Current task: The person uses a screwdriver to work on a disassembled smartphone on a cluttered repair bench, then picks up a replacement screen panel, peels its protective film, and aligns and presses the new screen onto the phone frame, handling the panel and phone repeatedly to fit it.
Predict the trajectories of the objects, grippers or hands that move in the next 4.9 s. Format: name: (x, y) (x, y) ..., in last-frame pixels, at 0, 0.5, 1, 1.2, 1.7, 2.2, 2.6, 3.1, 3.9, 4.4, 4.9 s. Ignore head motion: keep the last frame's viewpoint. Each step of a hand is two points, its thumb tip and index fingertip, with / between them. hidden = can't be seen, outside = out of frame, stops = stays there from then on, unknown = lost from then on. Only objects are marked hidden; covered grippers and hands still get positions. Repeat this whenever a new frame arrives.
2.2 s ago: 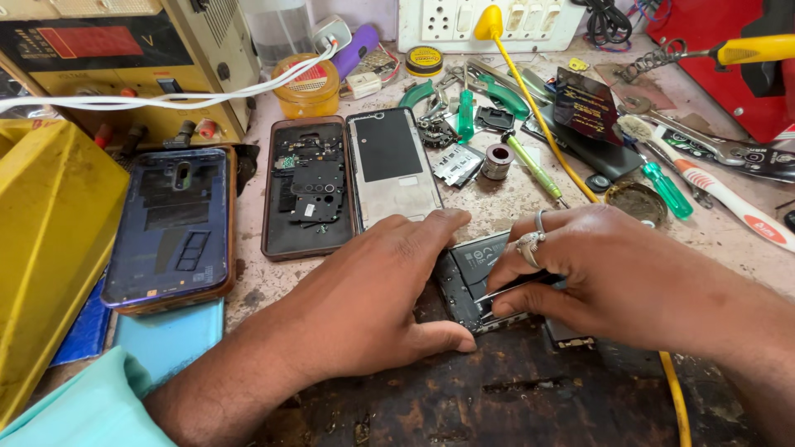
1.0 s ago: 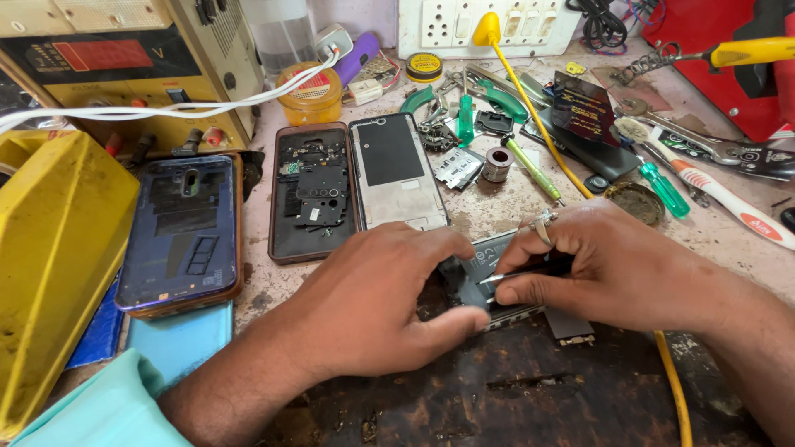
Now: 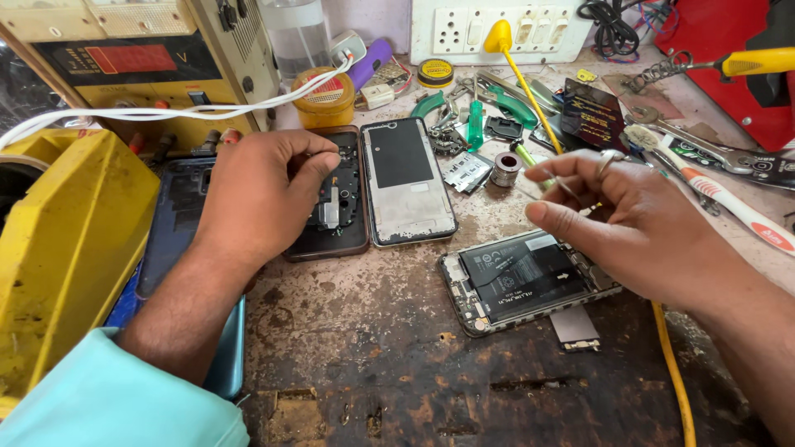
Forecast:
opened black smartphone: (529, 278) (529, 278) (529, 278) (529, 278) (546, 283) (541, 288) (556, 245) (566, 260) (580, 227) (590, 221) (582, 231)
metal tweezers: (565, 190) (572, 177) hidden hidden hidden hidden (772, 286) stops
small black speaker cover with silver tab: (330, 205) (466, 302) stops
left hand: (333, 163)/(329, 157) (332, 153)/(322, 149) (381, 162)/(377, 154) (478, 263)/(458, 210) (526, 362)/(492, 220) (507, 371)/(488, 246) (531, 342)/(497, 199) (563, 240)/(626, 285) (657, 296)/(594, 144) (703, 339)/(616, 126) (687, 327)/(613, 137)
right hand: (541, 211)/(536, 185) (552, 197)/(541, 178) (653, 188)/(653, 147) (659, 203)/(669, 157) (627, 228)/(636, 176) (584, 242)/(601, 218) (639, 206)/(638, 157) (675, 178)/(702, 132) (658, 219)/(668, 189) (693, 233)/(717, 200) (703, 246)/(702, 216)

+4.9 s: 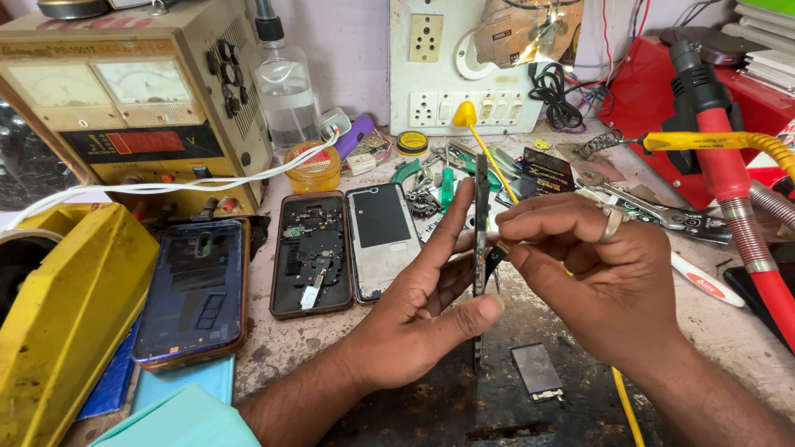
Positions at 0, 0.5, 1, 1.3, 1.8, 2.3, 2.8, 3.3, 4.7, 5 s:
opened black smartphone: (479, 258) (461, 247) (418, 207) (409, 192) (428, 198) (432, 201) (439, 203) (369, 162) (468, 198) (479, 195)
black Super X plastic sheet: (545, 174) (545, 174) (545, 174) (545, 174) (545, 174) (545, 174) (545, 174) (545, 174) (566, 114) (621, 209)
left hand: (497, 307)/(462, 187) (443, 243)/(451, 191) (367, 187)/(450, 188) (362, 175)/(444, 174) (384, 176)/(465, 191) (451, 187)/(413, 167) (471, 194)/(417, 170) (414, 161)/(349, 120) (531, 235)/(430, 159) (533, 241)/(435, 170)
right hand: (519, 257)/(509, 235) (526, 250)/(519, 243) (512, 321)/(497, 320) (498, 345)/(475, 333) (480, 293)/(461, 278) (526, 212)/(523, 187) (563, 192)/(545, 189) (535, 194)/(537, 188) (615, 81)/(663, 37) (677, 167)/(698, 167)

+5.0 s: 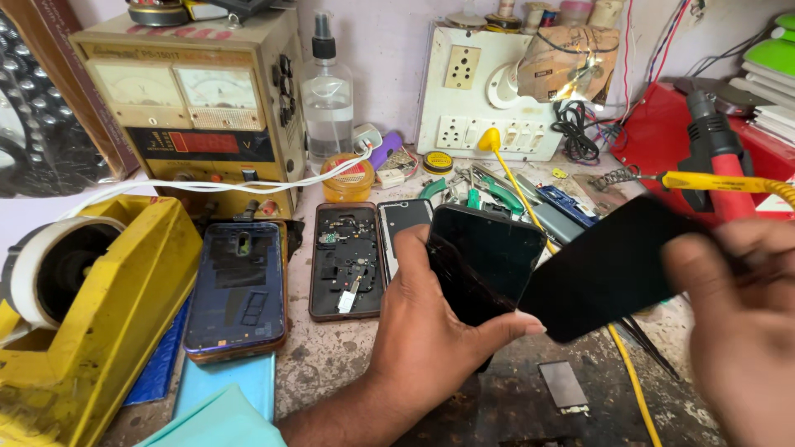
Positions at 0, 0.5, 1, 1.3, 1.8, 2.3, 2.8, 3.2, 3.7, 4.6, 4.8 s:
opened black smartphone: (482, 267) (489, 267) (497, 268) (494, 267) (512, 278) (515, 285) (524, 274) (540, 272) (513, 279) (505, 304) (509, 305)
black Super X plastic sheet: (627, 267) (718, 276) (732, 296) (688, 341) (662, 371) (666, 383) (660, 291) (793, 286) (747, 195) (683, 243) (717, 223)
left hand: (535, 320)/(439, 236) (539, 320)/(443, 237) (535, 315)/(447, 236) (532, 317)/(445, 237) (541, 328)/(461, 242) (544, 332)/(466, 247) (545, 327)/(477, 235) (557, 330)/(489, 233) (513, 250)/(494, 238) (519, 281)/(493, 251) (527, 288)/(499, 258)
right hand: (685, 248)/(707, 249) (627, 254)/(630, 249) (645, 284)/(682, 263) (595, 284)/(622, 254) (601, 308)/(620, 262) (609, 312)/(647, 275) (599, 276)/(613, 256) (612, 253)/(622, 241) (571, 270)/(588, 251) (546, 291)/(562, 287) (554, 285)/(576, 283)

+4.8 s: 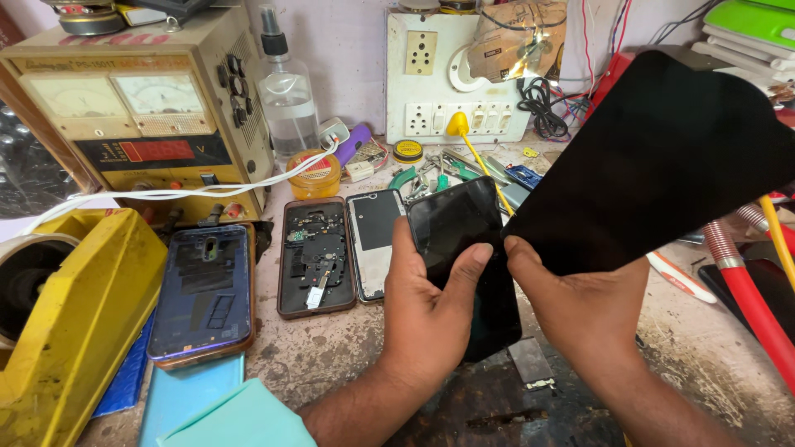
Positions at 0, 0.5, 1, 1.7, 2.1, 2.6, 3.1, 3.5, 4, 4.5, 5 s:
opened black smartphone: (467, 266) (394, 219) (404, 219) (479, 249) (462, 263) (453, 236) (459, 241) (464, 241) (461, 247) (459, 250) (470, 257)
black Super X plastic sheet: (652, 168) (631, 157) (607, 162) (661, 185) (655, 205) (648, 261) (556, 341) (657, 224) (515, 356) (519, 356) (633, 348)
left hand: (482, 247)/(456, 222) (371, 173)/(351, 157) (372, 191)/(360, 167) (472, 285)/(438, 163) (483, 319)/(451, 206) (488, 284)/(404, 209) (477, 287)/(415, 216) (490, 289)/(414, 217) (494, 291)/(412, 229) (490, 288)/(416, 233) (504, 297)/(424, 239)
right hand: (511, 244)/(531, 240) (510, 250)/(512, 238) (490, 255)/(506, 233) (554, 228)/(567, 220) (582, 217)/(594, 189) (536, 241)/(547, 226) (524, 265)/(539, 223) (524, 246)/(552, 230) (533, 269)/(540, 238) (540, 279)/(537, 239) (541, 261)/(562, 252)

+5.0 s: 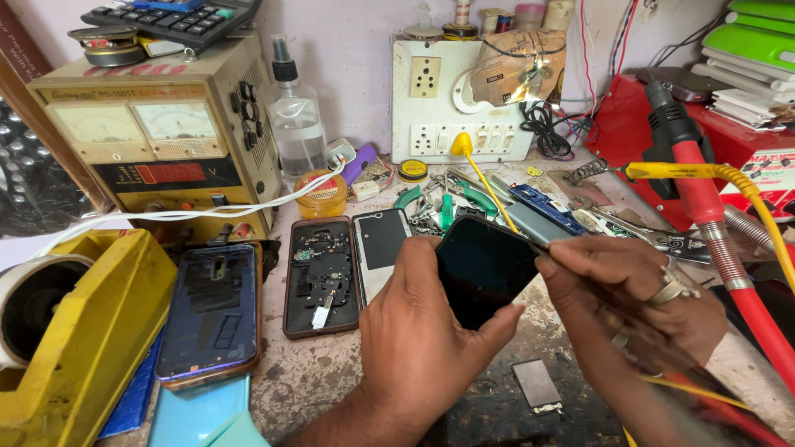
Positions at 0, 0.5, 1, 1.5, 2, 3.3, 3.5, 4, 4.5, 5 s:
opened black smartphone: (482, 271) (479, 278) (479, 280) (483, 284) (467, 271) (464, 349) (464, 350) (457, 362) (441, 356) (438, 354)
black Super X plastic sheet: (646, 360) (580, 377) (563, 379) (576, 394) (706, 197) (638, 253) (595, 265) (589, 267) stops
small thin metal blade: hidden hidden hidden hidden hidden hidden hidden hidden (556, 336) (561, 307)
left hand: (516, 310)/(438, 253) (518, 319)/(436, 256) (516, 320)/(441, 257) (522, 324)/(445, 259) (492, 310)/(419, 245) (491, 407)/(451, 297) (489, 412)/(455, 303) (485, 432)/(465, 329) (486, 417)/(473, 330) (484, 415)/(474, 322)
right hand: (552, 275)/(573, 265) (543, 314)/(562, 271) (548, 309)/(554, 277) (550, 317)/(560, 272) (587, 248)/(593, 246) (641, 316)/(665, 312) (582, 334)/(595, 320) (552, 385)/(555, 350) (570, 342)/(574, 334) (579, 322)/(583, 309)

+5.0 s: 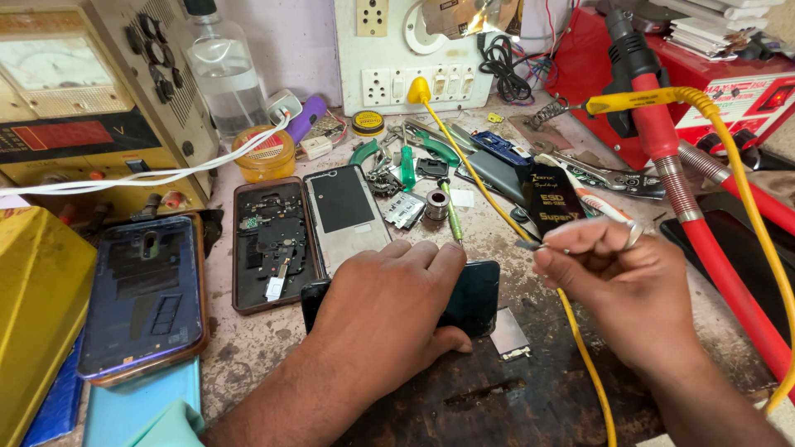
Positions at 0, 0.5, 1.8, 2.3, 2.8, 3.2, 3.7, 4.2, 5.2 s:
small thin metal blade: (529, 246) (524, 252) (505, 265) (501, 267) (500, 271) (500, 269) (503, 267) (504, 267) (507, 273)
left hand: (464, 353)/(449, 267) (463, 352)/(450, 263) (457, 351)/(440, 272) (458, 352)/(441, 271) (457, 354)/(439, 277) (456, 355)/(439, 275) (460, 356)/(442, 282) (464, 356)/(445, 282) (466, 360)/(450, 286)
right hand: (547, 259)/(549, 246) (540, 264)/(536, 250) (519, 280)/(520, 270) (509, 279)/(516, 273) (509, 284)/(516, 277) (510, 282)/(517, 276) (515, 285)/(513, 272) (515, 283)/(516, 274) (523, 287)/(520, 277)

